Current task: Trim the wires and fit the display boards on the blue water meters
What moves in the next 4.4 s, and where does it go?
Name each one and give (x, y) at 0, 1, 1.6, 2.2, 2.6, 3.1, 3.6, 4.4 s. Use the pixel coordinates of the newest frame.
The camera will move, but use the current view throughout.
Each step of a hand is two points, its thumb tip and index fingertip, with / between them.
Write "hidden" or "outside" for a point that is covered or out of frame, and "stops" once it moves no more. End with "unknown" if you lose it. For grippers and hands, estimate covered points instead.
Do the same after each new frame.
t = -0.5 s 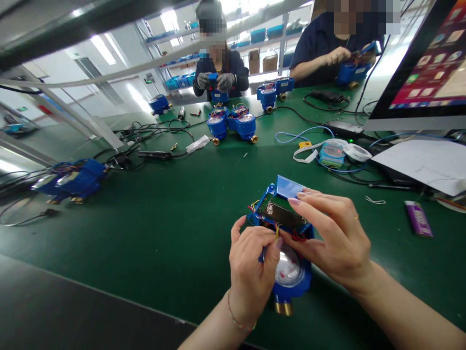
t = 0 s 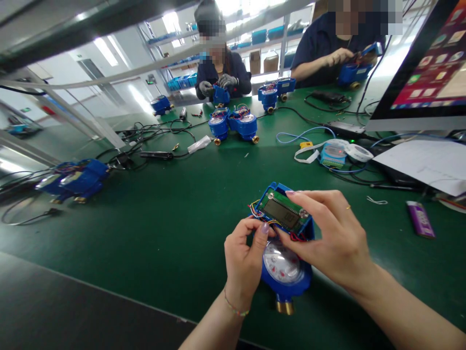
display board in blue tray: (282, 210) (280, 216) (285, 222) (286, 223) (296, 222) (305, 223) stops
left hand: (265, 224)/(268, 232) (267, 231)/(266, 246) (267, 232)/(266, 245) (266, 231)/(265, 235) (268, 237)/(269, 240) (282, 229)/(286, 236) (285, 234)/(286, 242) (283, 225)/(283, 234)
right hand: (285, 221)/(289, 195) (277, 229)/(274, 190) (279, 238)/(270, 207) (279, 240)/(275, 212) (288, 234)/(284, 210) (298, 229)/(293, 211) (297, 228)/(294, 211) (297, 231)/(291, 207)

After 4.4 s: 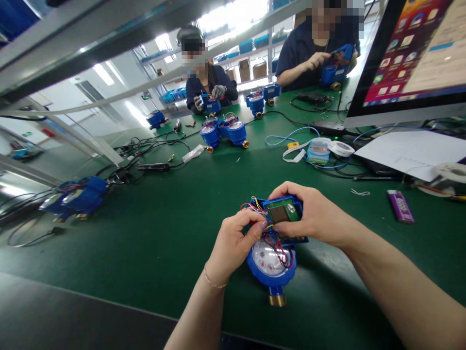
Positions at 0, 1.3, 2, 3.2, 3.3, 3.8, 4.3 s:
left hand: (265, 222)/(267, 229) (265, 223)/(264, 231) (266, 221)/(262, 226) (268, 226)/(270, 240) (267, 226)/(269, 241) (267, 228)/(269, 243) (264, 235)/(271, 241)
right hand: (276, 226)/(271, 205) (276, 231)/(271, 205) (273, 229)/(269, 205) (273, 225)/(270, 209) (273, 225)/(269, 209) (268, 228)/(268, 210) (268, 219)/(268, 208)

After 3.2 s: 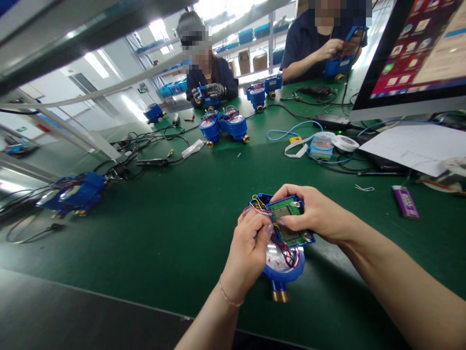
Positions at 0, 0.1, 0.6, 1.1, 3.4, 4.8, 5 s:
display board in blue tray: (291, 220) (290, 220) (290, 220) (289, 220) (234, 200) (239, 201) (240, 201)
blue-handled wire cutters: hidden hidden hidden hidden outside (252, 192) (255, 190)
left hand: (272, 223)/(274, 237) (271, 223)/(273, 237) (271, 224)/(273, 240) (268, 232)/(276, 238) (242, 201)/(222, 194) (240, 207)/(227, 199) (241, 207)/(228, 199)

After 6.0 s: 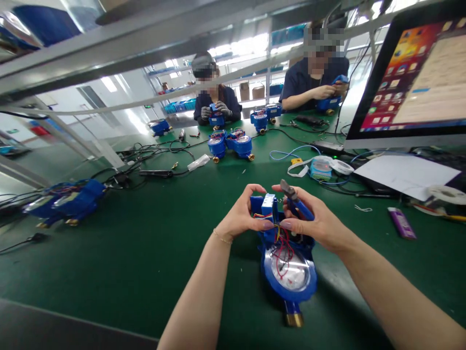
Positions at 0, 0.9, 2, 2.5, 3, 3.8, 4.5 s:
blue water meter: (288, 264) (288, 264) (288, 264) (288, 264) (278, 242) (269, 222) (269, 222)
display board in blue tray: (265, 209) (312, 208) (253, 211) (250, 232) (226, 230) (245, 246) (239, 239)
blue-handled wire cutters: (295, 201) (350, 205) (244, 219) (248, 203) (270, 223) (301, 250) (268, 239)
left hand: (276, 227)/(265, 195) (323, 217)/(321, 209) (242, 242)/(244, 213) (249, 242)/(247, 216) (229, 232)/(212, 223) (243, 244)/(231, 239) (247, 247)/(229, 233)
right hand: (279, 223)/(281, 205) (329, 214)/(337, 210) (267, 225)/(252, 216) (261, 220)/(256, 202) unknown

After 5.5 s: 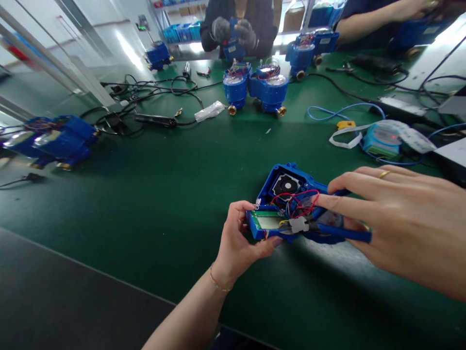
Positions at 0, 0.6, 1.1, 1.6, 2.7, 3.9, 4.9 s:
blue-handled wire cutters: (319, 227) (318, 225) (314, 222) (312, 222) (313, 225) (310, 225) (305, 224)
right hand: (351, 217)/(319, 207) (353, 216)/(321, 210) (346, 213)/(320, 209) (352, 216)/(317, 210) (343, 223)/(315, 212) (335, 222)/(307, 211) (326, 221)/(309, 211)

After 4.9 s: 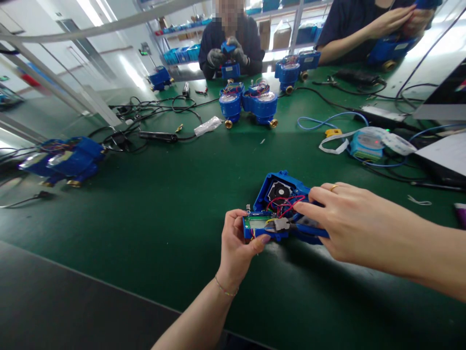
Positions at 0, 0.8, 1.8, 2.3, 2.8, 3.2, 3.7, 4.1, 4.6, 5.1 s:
right hand: (316, 222)/(301, 214) (321, 220)/(308, 218) (317, 221)/(297, 216) (322, 222)/(298, 212) (317, 220)/(299, 214) (320, 219)/(307, 221) (321, 219)/(300, 211) (318, 222)/(295, 211) (319, 222)/(298, 212) (317, 211)/(305, 206)

